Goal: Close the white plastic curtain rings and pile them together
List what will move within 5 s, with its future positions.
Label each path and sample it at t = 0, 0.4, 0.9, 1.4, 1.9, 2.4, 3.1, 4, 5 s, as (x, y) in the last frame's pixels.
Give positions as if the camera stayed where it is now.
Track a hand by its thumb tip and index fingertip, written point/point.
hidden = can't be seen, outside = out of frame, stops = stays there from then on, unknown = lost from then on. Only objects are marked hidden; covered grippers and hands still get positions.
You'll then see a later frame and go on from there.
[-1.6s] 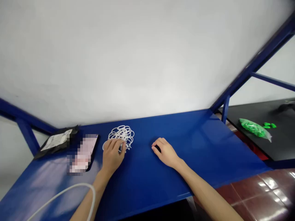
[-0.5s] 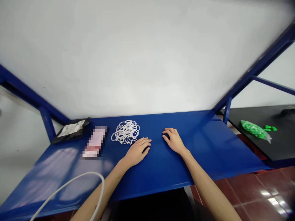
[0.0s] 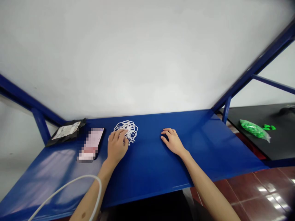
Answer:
white plastic curtain ring: hidden hidden (148, 146) (149, 149) (152, 141) (163, 137) (175, 132) stops
left hand: (126, 137)/(129, 131) (123, 134)/(123, 134) (145, 146)/(145, 148) (147, 149)/(148, 150) (138, 143)/(143, 140) (130, 138)/(131, 137) (143, 147)/(143, 148) (145, 149)/(148, 149) (145, 149)/(149, 153)
right hand: (163, 136)/(162, 134) (162, 137)/(161, 134) (151, 147)/(148, 144) (149, 148)/(149, 151) (152, 144)/(152, 146) (167, 132)/(168, 131) (150, 151)/(149, 149) (150, 148)/(149, 148) (148, 151)/(149, 155)

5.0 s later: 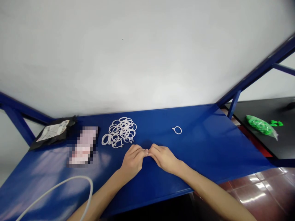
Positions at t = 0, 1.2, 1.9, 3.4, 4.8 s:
white plastic curtain ring: (147, 152) (174, 128) stops
white plastic curtain ring: hidden (150, 150) (147, 150) (177, 123) (177, 123)
white plastic curtain ring: hidden hidden hidden (147, 149) (176, 125)
left hand: (144, 152)/(149, 155) (146, 150)/(147, 148) (145, 149)/(146, 153) (144, 149)/(146, 148) (129, 137)/(130, 135)
right hand: (149, 153)/(149, 156) (150, 150)/(149, 149) (149, 152)/(148, 154) (149, 151)/(148, 148) (169, 131)/(170, 127)

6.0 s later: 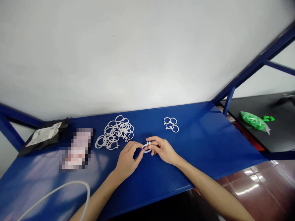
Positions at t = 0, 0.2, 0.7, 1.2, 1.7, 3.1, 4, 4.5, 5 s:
white plastic curtain ring: (147, 147) (146, 151) (146, 156) (170, 126) (167, 125) stops
white plastic curtain ring: hidden hidden hidden hidden (135, 136) (146, 153) (168, 131) stops
left hand: (142, 149)/(143, 148) (143, 150)/(145, 148) (143, 152)/(146, 155) (120, 134)/(122, 127) (133, 142)/(135, 142) (142, 152)/(146, 154) (141, 149)/(144, 148) (143, 149)/(145, 150) (142, 150)/(145, 151)
right hand: (148, 146)/(146, 143) (147, 150)/(147, 151) (147, 156)/(146, 159) (166, 129)/(166, 127) (153, 143)/(149, 134) (147, 153)/(146, 157) (148, 150)/(145, 147) (148, 150)/(147, 149) (147, 150)/(145, 150)

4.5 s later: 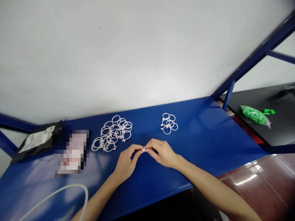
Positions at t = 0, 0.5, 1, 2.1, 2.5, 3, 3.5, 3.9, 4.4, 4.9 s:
white plastic curtain ring: (144, 149) (143, 149) (143, 149) (172, 122) (172, 122) (172, 122) hidden hidden hidden hidden
white plastic curtain ring: hidden hidden hidden (141, 151) (142, 149) (142, 152) (172, 127) (174, 134) stops
white plastic curtain ring: hidden hidden hidden hidden hidden hidden hidden (133, 133) (142, 148) (142, 152)
white plastic curtain ring: hidden hidden hidden hidden hidden hidden hidden (135, 139) (139, 150) (138, 150)
left hand: (141, 150)/(143, 150) (140, 151)/(143, 151) (139, 151)/(145, 151) (139, 150)/(139, 146) (140, 149)/(141, 149) (140, 151)/(142, 154) (126, 138)/(126, 135) (132, 143)/(133, 142) (141, 150)/(142, 143) (140, 148)/(141, 146)
right hand: (146, 150)/(145, 150) (145, 150)/(143, 150) (144, 151)/(143, 152) (143, 155)/(142, 152) (144, 150)/(142, 150) (144, 154)/(143, 155) (168, 126)/(170, 124) (155, 137)/(154, 130) (145, 147)/(143, 146) (145, 148)/(143, 148)

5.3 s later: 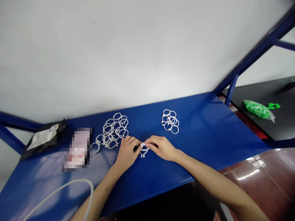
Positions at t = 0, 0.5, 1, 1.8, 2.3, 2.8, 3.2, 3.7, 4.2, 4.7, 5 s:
white plastic curtain ring: (144, 149) (158, 156) (148, 147) (164, 128) (166, 127) (167, 125) (167, 125) hidden hidden hidden hidden
white plastic curtain ring: (141, 146) (134, 143) (130, 142) (131, 139) (145, 131) (146, 134) (146, 139) (158, 121) hidden hidden hidden
white plastic curtain ring: hidden hidden hidden hidden hidden hidden hidden hidden (130, 133) (145, 139) (148, 136)
white plastic curtain ring: hidden hidden hidden hidden hidden hidden hidden hidden (127, 136) (143, 144) (146, 141)
left hand: (140, 143)/(140, 147) (131, 140)/(130, 142) (144, 148)/(146, 144) (133, 148)/(138, 139) (143, 135)/(145, 134) (144, 136)/(144, 135) (142, 139)/(146, 139) (132, 132)/(130, 127) (129, 132)/(130, 130) (145, 139)/(145, 135) (149, 144)/(148, 136)
right hand: (146, 144)/(144, 144) (159, 152)/(157, 153) (151, 146)/(150, 145) (165, 132)/(163, 132) (152, 132)/(149, 126) (148, 134)/(146, 136) (148, 138)/(147, 141) (156, 125)/(156, 126) (155, 128)/(154, 126) (147, 137)/(145, 135) (150, 132)/(149, 131)

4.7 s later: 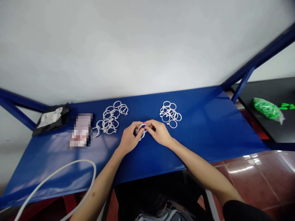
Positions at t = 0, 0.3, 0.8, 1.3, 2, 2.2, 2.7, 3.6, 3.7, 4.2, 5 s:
white plastic curtain ring: (142, 129) (146, 126) (151, 122) (146, 126) (144, 131) (144, 129) (143, 130) (168, 113) hidden hidden hidden
white plastic curtain ring: (141, 133) (143, 130) (136, 125) (134, 124) (134, 124) (134, 124) (134, 124) (138, 124) (142, 124) (148, 125) (144, 131)
left hand: (143, 128)/(143, 124) (146, 133)/(146, 126) (141, 127)/(139, 123) (141, 128)/(142, 127) (142, 130)/(143, 133) (141, 129)/(143, 129) (142, 129)/(143, 130) (140, 128)/(141, 128) (141, 128)/(143, 128) (142, 130)/(147, 129) (140, 130)/(144, 132)
right hand: (145, 126)/(143, 125) (148, 123)/(147, 122) (152, 118)/(151, 118) (145, 130)/(144, 122) (145, 130)/(146, 134) (145, 130)/(144, 131) (145, 130)/(143, 131) (165, 111)/(167, 110) (159, 115)/(159, 112) (149, 123)/(149, 121) (146, 130)/(145, 132)

